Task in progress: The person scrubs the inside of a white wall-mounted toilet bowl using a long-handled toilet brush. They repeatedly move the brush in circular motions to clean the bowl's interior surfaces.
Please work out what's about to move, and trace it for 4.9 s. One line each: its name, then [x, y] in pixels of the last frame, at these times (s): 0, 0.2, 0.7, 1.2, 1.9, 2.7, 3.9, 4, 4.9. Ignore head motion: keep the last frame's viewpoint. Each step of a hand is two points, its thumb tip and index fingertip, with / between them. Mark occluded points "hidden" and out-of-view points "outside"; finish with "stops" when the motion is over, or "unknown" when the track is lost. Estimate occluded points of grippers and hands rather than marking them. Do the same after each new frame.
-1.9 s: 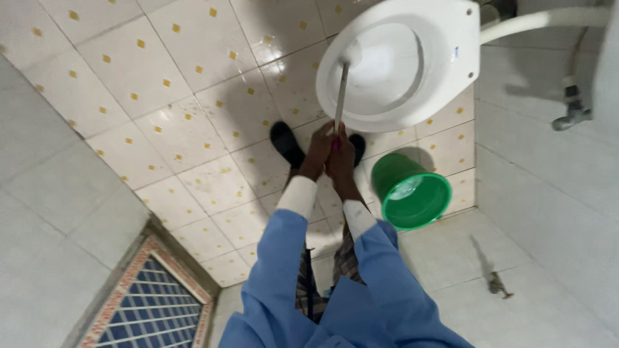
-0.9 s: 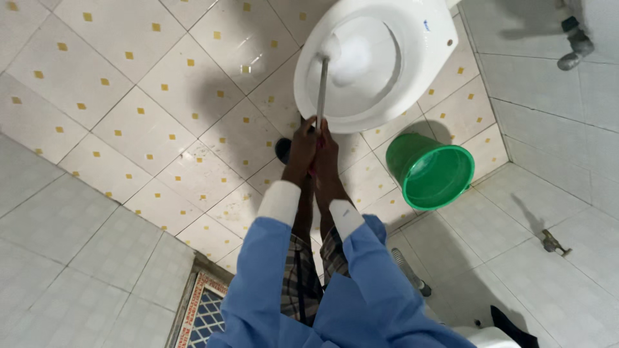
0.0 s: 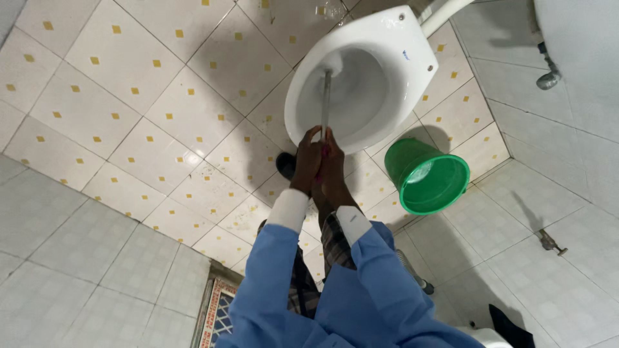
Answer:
long-handled toilet brush with white head and pink grip: [325, 112] [325, 117] [313, 125] [304, 111] [307, 97] [316, 100] [349, 86] [351, 86] [358, 64]
left hand: [319, 147]/[320, 131] [321, 150]/[320, 136] [312, 154]/[307, 142] [299, 138]/[296, 130] [294, 123]/[297, 112] [304, 127]/[303, 113] [333, 109]/[331, 98] [341, 102]/[340, 91] [336, 69]/[340, 61]
right hand: [330, 137]/[315, 136] [330, 145]/[318, 145] [317, 156]/[314, 146] [295, 144]/[295, 133] [304, 118]/[289, 120] [310, 129]/[309, 116] [336, 111]/[338, 98] [338, 105]/[336, 96] [346, 74]/[345, 62]

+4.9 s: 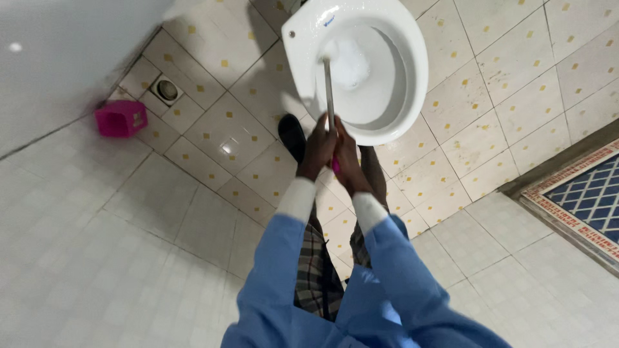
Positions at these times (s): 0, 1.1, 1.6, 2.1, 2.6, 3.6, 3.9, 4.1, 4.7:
long-handled toilet brush with white head and pink grip: [330, 103] [354, 93] [342, 91] [363, 87] [380, 102] [418, 118] [424, 109] [426, 122] [410, 149]
left hand: [332, 128]/[325, 114] [361, 113]/[350, 95] [344, 111]/[339, 98] [361, 109]/[357, 91] [377, 124]/[376, 108] [429, 138]/[418, 128] [437, 128]/[424, 116] [442, 139]/[430, 130] [425, 156]/[414, 149]
right hand: [338, 128]/[327, 120] [359, 121]/[360, 98] [347, 119]/[345, 101] [363, 111]/[366, 93] [376, 131]/[379, 116] [433, 145]/[423, 132] [443, 135]/[432, 121] [449, 142]/[438, 129] [434, 163]/[421, 153]

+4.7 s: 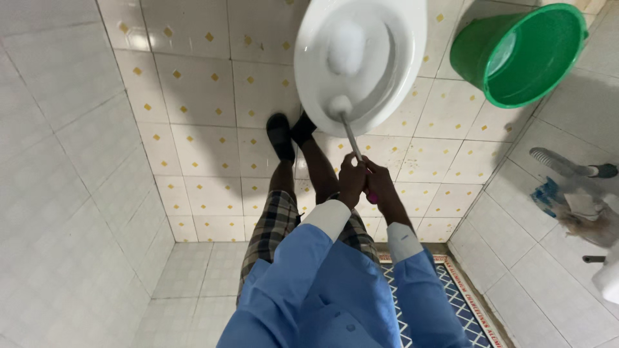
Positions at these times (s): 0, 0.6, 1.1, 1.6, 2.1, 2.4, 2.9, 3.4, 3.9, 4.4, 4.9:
long-handled toilet brush with white head and pink grip: [355, 147] [334, 135] [325, 142] [327, 145] [357, 160] [384, 148] [381, 144] [386, 135] [388, 129] [386, 140] [384, 123]
left hand: [362, 161]/[355, 152] [341, 156]/[335, 144] [330, 165]/[329, 154] [329, 163]/[326, 150] [358, 174]/[361, 171] [379, 172]/[380, 171] [379, 166]/[376, 160] [381, 157]/[381, 152] [387, 149]/[386, 143] [387, 160]/[384, 156] [384, 139]/[384, 141]
right hand: [365, 170]/[360, 157] [342, 164]/[337, 156] [331, 177]/[330, 157] [331, 175]/[330, 154] [358, 189]/[357, 171] [375, 191]/[378, 170] [379, 173]/[371, 169] [387, 164]/[379, 159] [388, 161]/[381, 155] [392, 168]/[382, 163] [390, 149]/[382, 143]

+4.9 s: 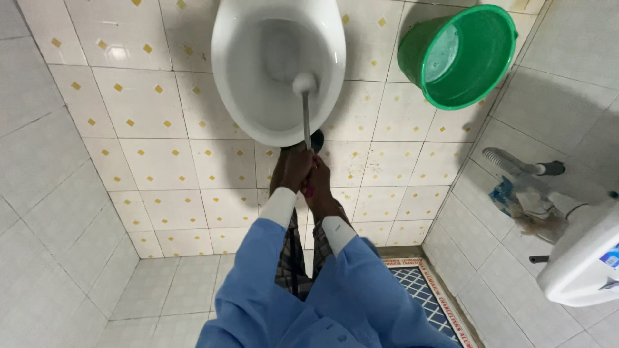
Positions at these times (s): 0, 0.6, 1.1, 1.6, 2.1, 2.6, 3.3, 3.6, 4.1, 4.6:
long-handled toilet brush with white head and pink grip: [308, 132] [285, 96] [305, 72] [307, 76] [303, 90] [289, 96] [296, 104] [283, 95] [295, 129] [287, 113]
left hand: [310, 148]/[313, 150] [286, 115]/[288, 105] [307, 109]/[304, 101] [328, 92]/[320, 82] [327, 92]/[323, 84] [300, 94]/[303, 89] [312, 103]/[308, 102] [288, 96]/[288, 91] [314, 140]/[307, 133] [300, 116]/[296, 110]
right hand: [313, 159]/[305, 153] [295, 110]/[298, 103] [322, 93]/[321, 84] [320, 86]/[322, 83] [317, 86]/[330, 96] [298, 96]/[299, 103] [314, 106]/[310, 110] [291, 97]/[291, 104] [323, 136]/[314, 128] [296, 113]/[300, 120]

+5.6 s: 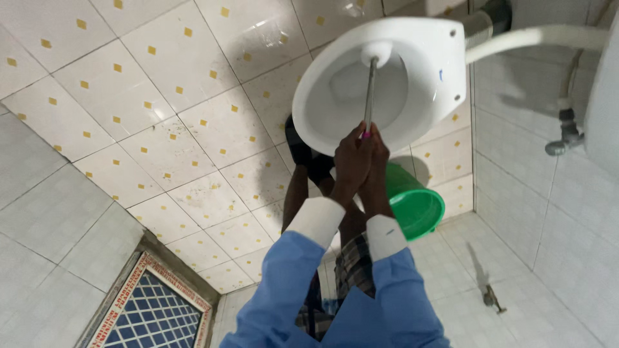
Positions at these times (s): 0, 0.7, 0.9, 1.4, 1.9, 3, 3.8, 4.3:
long-handled toilet brush with white head and pink grip: [368, 108] [383, 121] [394, 114] [379, 118] [360, 147] [351, 166] [338, 151] [323, 147]
left hand: [366, 137]/[361, 124] [386, 153]/[378, 140] [405, 143]/[395, 131] [391, 150]/[381, 136] [374, 164]/[362, 152] [371, 181]/[360, 170] [347, 175]/[347, 163] [334, 177]/[329, 164]
right hand: [368, 134]/[360, 127] [389, 143]/[379, 139] [407, 138]/[394, 136] [390, 153]/[383, 140] [378, 167]/[364, 152] [369, 171]/[362, 173] [354, 173]/[346, 166] [333, 168]/[323, 171]

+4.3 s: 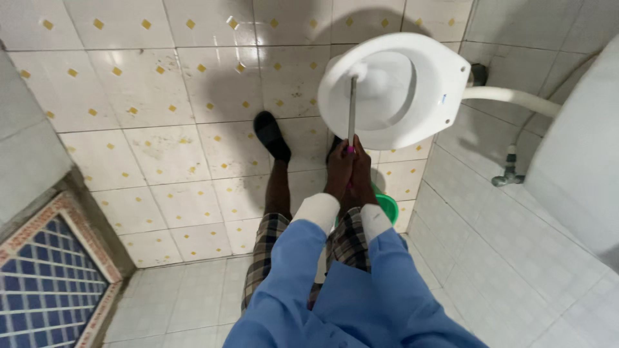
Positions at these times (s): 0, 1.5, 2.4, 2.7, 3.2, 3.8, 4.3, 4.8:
long-handled toilet brush with white head and pink grip: [352, 122] [383, 83] [369, 85] [396, 66] [394, 58] [400, 63] [404, 63] [425, 73]
left hand: [353, 151]/[349, 139] [356, 110]/[359, 98] [349, 107]/[351, 88] [376, 76]/[378, 67] [364, 71]/[362, 65] [378, 67]/[380, 55] [381, 65]/[375, 67] [397, 68]/[393, 68]
right hand: [357, 142]/[346, 143] [370, 100]/[364, 95] [359, 104]/[358, 97] [382, 76]/[382, 74] [393, 62]/[387, 51] [394, 69]/[388, 57] [394, 72]/[392, 61] [424, 80]/[425, 65]

